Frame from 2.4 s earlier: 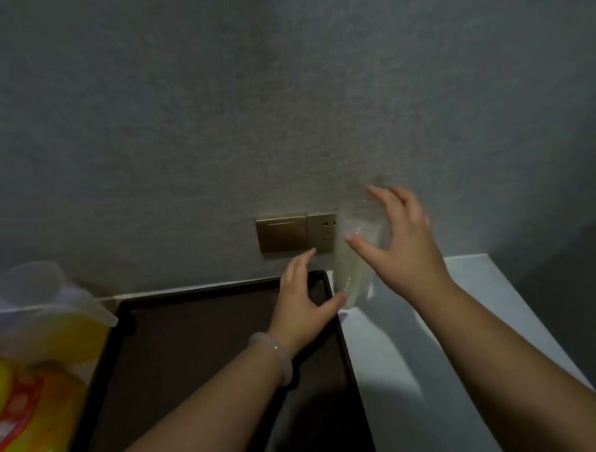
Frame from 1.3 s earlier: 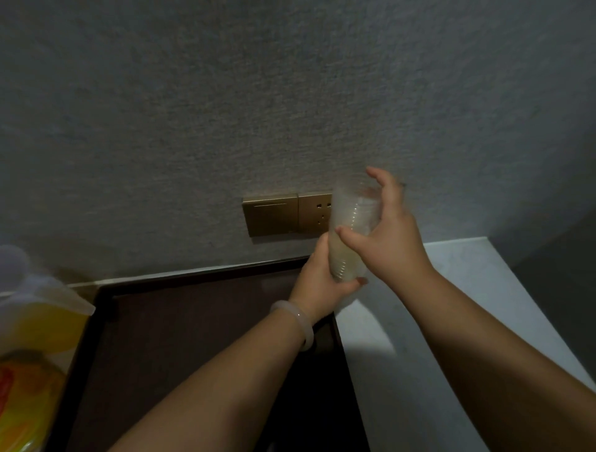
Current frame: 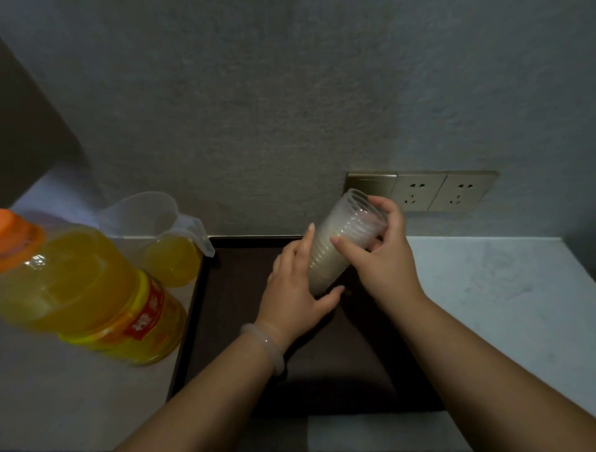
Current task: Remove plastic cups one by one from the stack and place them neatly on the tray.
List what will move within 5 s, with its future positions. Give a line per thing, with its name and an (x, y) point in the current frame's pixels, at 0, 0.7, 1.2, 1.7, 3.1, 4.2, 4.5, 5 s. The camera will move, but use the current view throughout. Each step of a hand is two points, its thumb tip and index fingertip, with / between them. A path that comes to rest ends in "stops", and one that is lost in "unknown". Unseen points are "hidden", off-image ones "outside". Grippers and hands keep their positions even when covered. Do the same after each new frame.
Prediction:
tall stack of plastic cups: (346, 238) (372, 205) (396, 248) (392, 292) (420, 354) stops
short stack of clear plastic cups: hidden (294, 262) (298, 269) (309, 274) (335, 289) (364, 273) (351, 255) (328, 255)
left hand: (344, 289)/(314, 224) (308, 282)/(283, 229) (312, 291)/(289, 235) (318, 297)/(299, 239) (344, 312)/(328, 253) (368, 295)/(361, 237) (353, 278)/(347, 223) (331, 276)/(328, 223)
right hand: (332, 240)/(363, 198) (361, 209)/(412, 165) (379, 251)/(422, 211) (371, 305)/(403, 264) (417, 372)/(429, 320) (370, 274)/(369, 226) (354, 251)/(354, 222) (382, 240)/(385, 197)

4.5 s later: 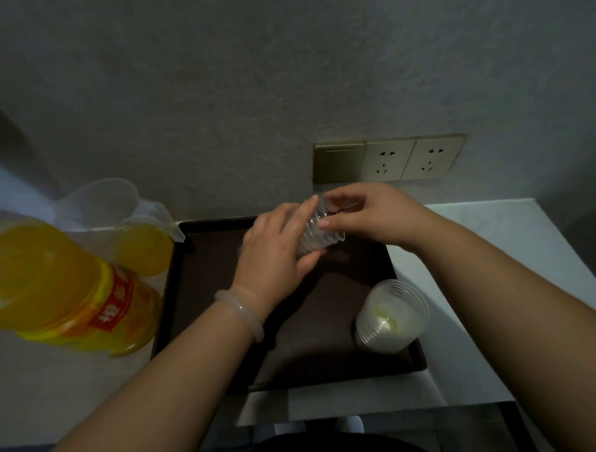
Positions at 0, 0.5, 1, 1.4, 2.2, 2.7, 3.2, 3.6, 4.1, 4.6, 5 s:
short stack of clear plastic cups: (317, 228) (297, 231) (306, 232) (304, 231) (282, 225) (268, 228) (263, 230) (260, 223) (238, 239) (233, 246) (231, 246)
clear plastic cup: hidden (352, 204) (359, 217) (351, 227) stops
clear plastic cup: hidden hidden hidden hidden (310, 198) (306, 219) (304, 215) (296, 231) stops
clear plastic cup: hidden hidden hidden hidden hidden hidden hidden hidden (239, 187) (242, 220) (239, 219)
left hand: (320, 251)/(310, 196) (302, 251)/(294, 197) (313, 250)/(302, 193) (311, 250)/(297, 197) (293, 239)/(279, 194) (278, 241)/(260, 195) (276, 243)/(251, 193) (272, 241)/(252, 196) (253, 250)/(226, 210) (245, 255)/(216, 215) (246, 254)/(214, 211)
right hand: (317, 224)/(319, 194) (350, 211)/(352, 167) (354, 229)/(352, 185) (326, 209)/(332, 166) (308, 195)/(311, 174) (304, 228)/(292, 193) (297, 223)/(290, 180) (257, 227)/(255, 198) (255, 199)/(255, 159) (261, 239)/(245, 204) (258, 240)/(242, 199)

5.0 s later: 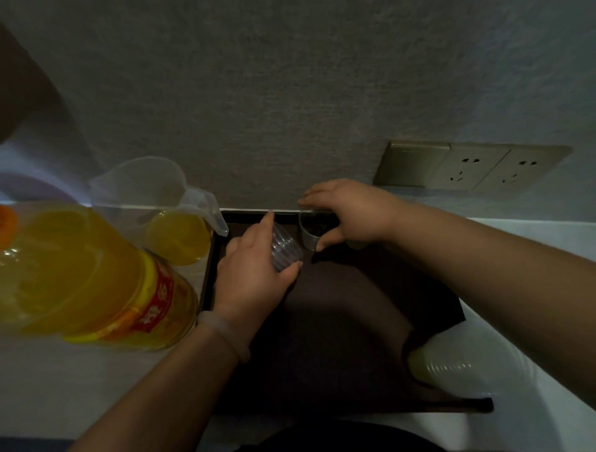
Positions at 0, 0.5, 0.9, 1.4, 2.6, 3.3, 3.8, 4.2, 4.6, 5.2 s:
short stack of clear plastic cups: (284, 249) (288, 246) (291, 250) (293, 246) (261, 284) (270, 283) (266, 283) (263, 282) (264, 279) (262, 273)
clear plastic cup: hidden hidden (300, 238) (301, 231) (247, 228) (248, 227) (248, 227) (258, 224) (274, 224) (278, 222)
left hand: (300, 260)/(267, 207) (306, 261)/(282, 217) (313, 266)/(289, 218) (318, 261)/(292, 224) (284, 294)/(254, 245) (294, 297)/(263, 250) (290, 298)/(262, 252) (286, 295)/(257, 250) (289, 293)/(257, 247) (288, 286)/(253, 246)
right hand: (315, 245)/(297, 196) (290, 261)/(276, 216) (305, 258)/(292, 220) (306, 251)/(293, 216) (250, 239)/(239, 189) (357, 144)/(353, 140) (262, 243)/(254, 183) (263, 240)/(251, 193) (280, 239)/(270, 193) (278, 226)/(270, 171)

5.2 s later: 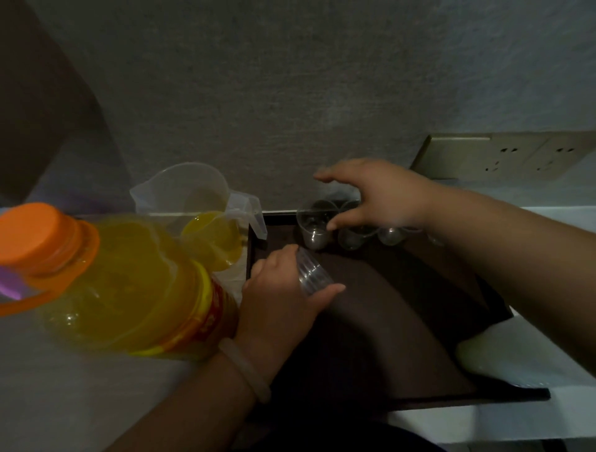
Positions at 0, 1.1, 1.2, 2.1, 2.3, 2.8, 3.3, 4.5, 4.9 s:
short stack of clear plastic cups: (312, 274) (330, 272) (331, 271) (335, 274) (336, 274) (337, 273) (336, 275) (327, 272) (316, 273)
clear plastic cup: (393, 234) (393, 234) (393, 234) (417, 221) (428, 221) (428, 220) hidden hidden hidden
clear plastic cup: (353, 232) (353, 232) (353, 232) (353, 232) (353, 232) (353, 232) (367, 226) (374, 237) (374, 237)
left hand: (344, 286)/(298, 247) (363, 287)/(316, 250) (366, 288)/(318, 249) (368, 291)/(323, 243) (369, 292)/(324, 242) (370, 292)/(323, 248) (368, 294)/(323, 250) (357, 287)/(313, 249) (346, 289)/(300, 248)
right hand: (327, 226)/(312, 171) (457, 245)/(444, 187) (459, 243)/(445, 191) (413, 237)/(395, 185) (425, 239)/(408, 186) (420, 239)/(401, 175) (364, 244)/(353, 191) (341, 240)/(327, 177) (330, 238)/(315, 192)

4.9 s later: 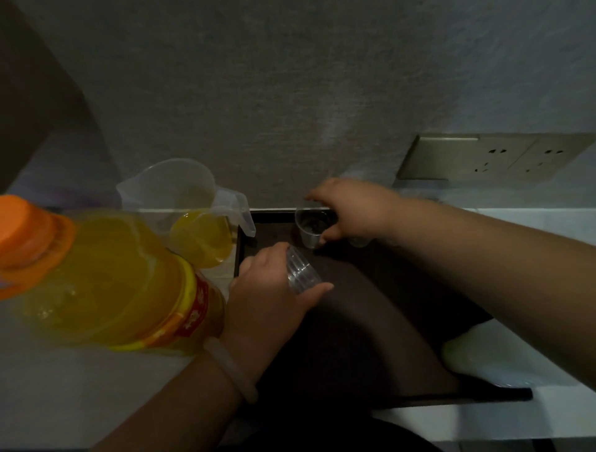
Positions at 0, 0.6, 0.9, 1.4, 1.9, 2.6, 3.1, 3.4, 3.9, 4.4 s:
short stack of clear plastic cups: (302, 271) (301, 272) (298, 274) (297, 268) (291, 293) (290, 292) (284, 284) (281, 278) (281, 301) (277, 308)
clear plastic cup: hidden hidden hidden (307, 249) (278, 211) (267, 230) stops
left hand: (330, 287)/(288, 246) (331, 288)/(288, 247) (332, 292)/(282, 245) (331, 278)/(292, 249) (327, 306)/(284, 270) (325, 306)/(284, 270) (320, 294)/(282, 268) (315, 284)/(279, 262) (302, 313)/(275, 271) (298, 323)/(279, 294)
right hand: (318, 237)/(304, 190) (329, 245)/(316, 192) (312, 236)/(301, 177) (300, 253)/(297, 232) (274, 217)/(267, 171) (269, 240)/(253, 171) (267, 235)/(254, 167) (261, 235)/(280, 232) (275, 289)/(285, 263) (283, 269)/(293, 262)

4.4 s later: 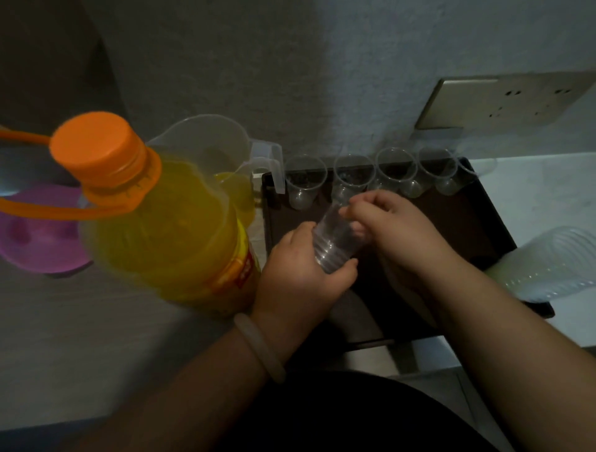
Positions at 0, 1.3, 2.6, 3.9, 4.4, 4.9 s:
short stack of clear plastic cups: (329, 250) (314, 273) (337, 269) (355, 265) (365, 266) (405, 228)
clear plastic cup: (343, 226) (309, 218) stops
left hand: (352, 260)/(327, 237) (342, 284)/(310, 251) (366, 284)/(336, 246) (388, 268)/(341, 224) (404, 277)/(355, 233) (446, 256)/(409, 205)
right hand: (334, 210)/(340, 204) (304, 242)/(295, 180) (333, 254)/(331, 235) (356, 229)/(364, 192) (374, 223)/(383, 195) (406, 225)/(399, 208)

